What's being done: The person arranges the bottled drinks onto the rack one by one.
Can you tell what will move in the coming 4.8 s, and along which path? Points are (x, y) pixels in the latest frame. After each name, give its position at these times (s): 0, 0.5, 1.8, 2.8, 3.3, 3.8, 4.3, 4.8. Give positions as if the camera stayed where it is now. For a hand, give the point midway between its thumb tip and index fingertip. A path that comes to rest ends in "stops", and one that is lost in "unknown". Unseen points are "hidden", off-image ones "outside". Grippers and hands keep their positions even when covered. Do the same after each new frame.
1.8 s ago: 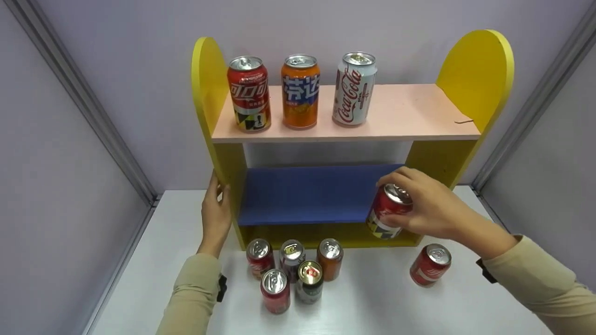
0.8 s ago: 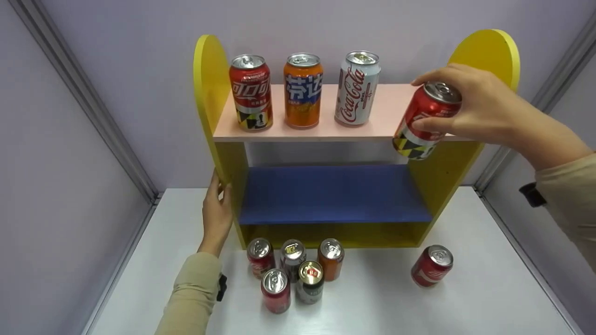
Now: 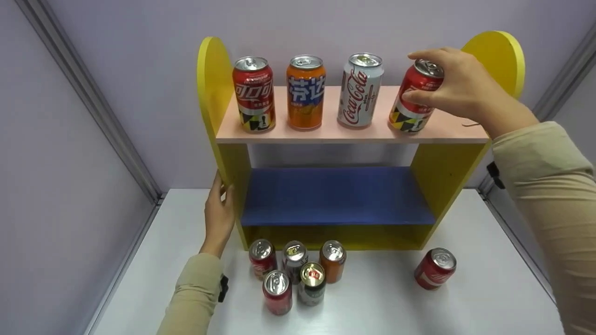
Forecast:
right hand: (406, 75) (399, 71) (413, 88) (428, 202) (441, 235) (445, 252) (433, 259) (429, 262)

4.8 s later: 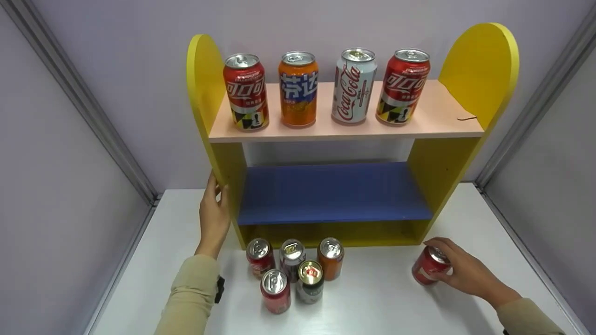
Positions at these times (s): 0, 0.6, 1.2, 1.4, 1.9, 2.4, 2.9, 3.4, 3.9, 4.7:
red Coca-Cola can with white stripe: (431, 264) (432, 264) (441, 260) (446, 255) (456, 231) (467, 177) (473, 118) (461, 93) (453, 89) (450, 88)
right hand: (427, 257) (426, 257) (438, 253) (443, 248) (450, 225) (458, 170) (462, 104) (455, 75) (447, 66) (445, 64)

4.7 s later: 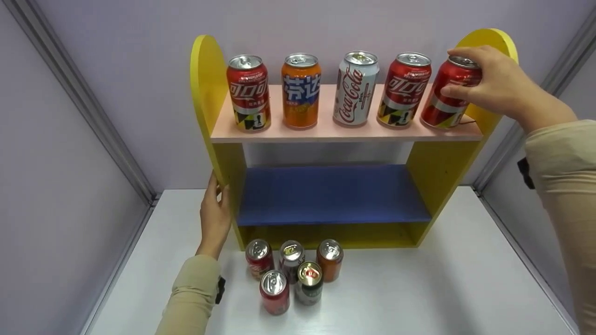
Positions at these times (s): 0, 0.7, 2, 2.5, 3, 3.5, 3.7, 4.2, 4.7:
right hand: (446, 68) (461, 72) (460, 183) (446, 182) stops

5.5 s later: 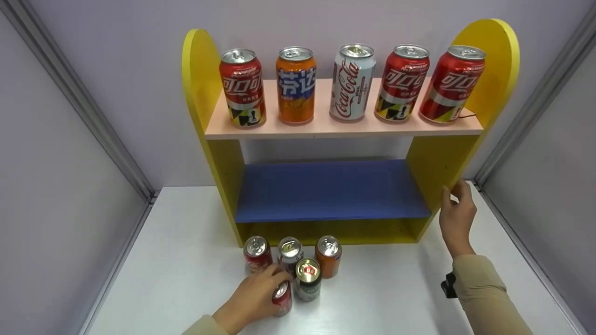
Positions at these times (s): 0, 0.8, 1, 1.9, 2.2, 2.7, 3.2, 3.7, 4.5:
small red Coca-Cola can: (280, 296) (273, 258) (272, 235) (269, 183) (266, 182) stops
left hand: (289, 293) (280, 252) (277, 229) (274, 172) (274, 170) (272, 170) (270, 169) stops

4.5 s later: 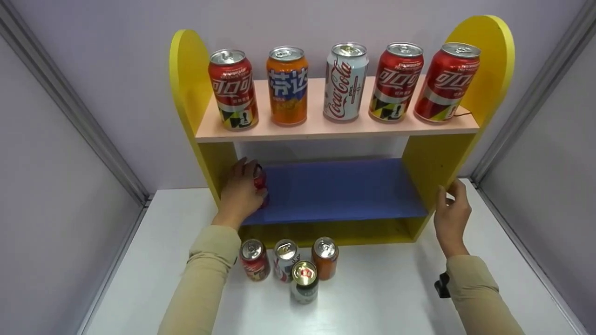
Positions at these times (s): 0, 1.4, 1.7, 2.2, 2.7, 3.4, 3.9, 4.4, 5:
left hand: (262, 173) (263, 172) (262, 172) (258, 170) (259, 169) (286, 190) (315, 255) (318, 283) (313, 280)

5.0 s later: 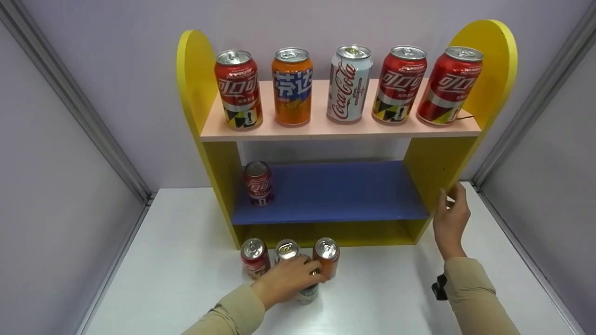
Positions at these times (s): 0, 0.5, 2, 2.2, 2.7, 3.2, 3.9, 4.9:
green and silver can with gold top: (307, 283) (311, 285) (302, 198) (302, 192) (301, 188) (301, 185) stops
left hand: (313, 280) (316, 281) (311, 190) (309, 184) (310, 177) (309, 173) stops

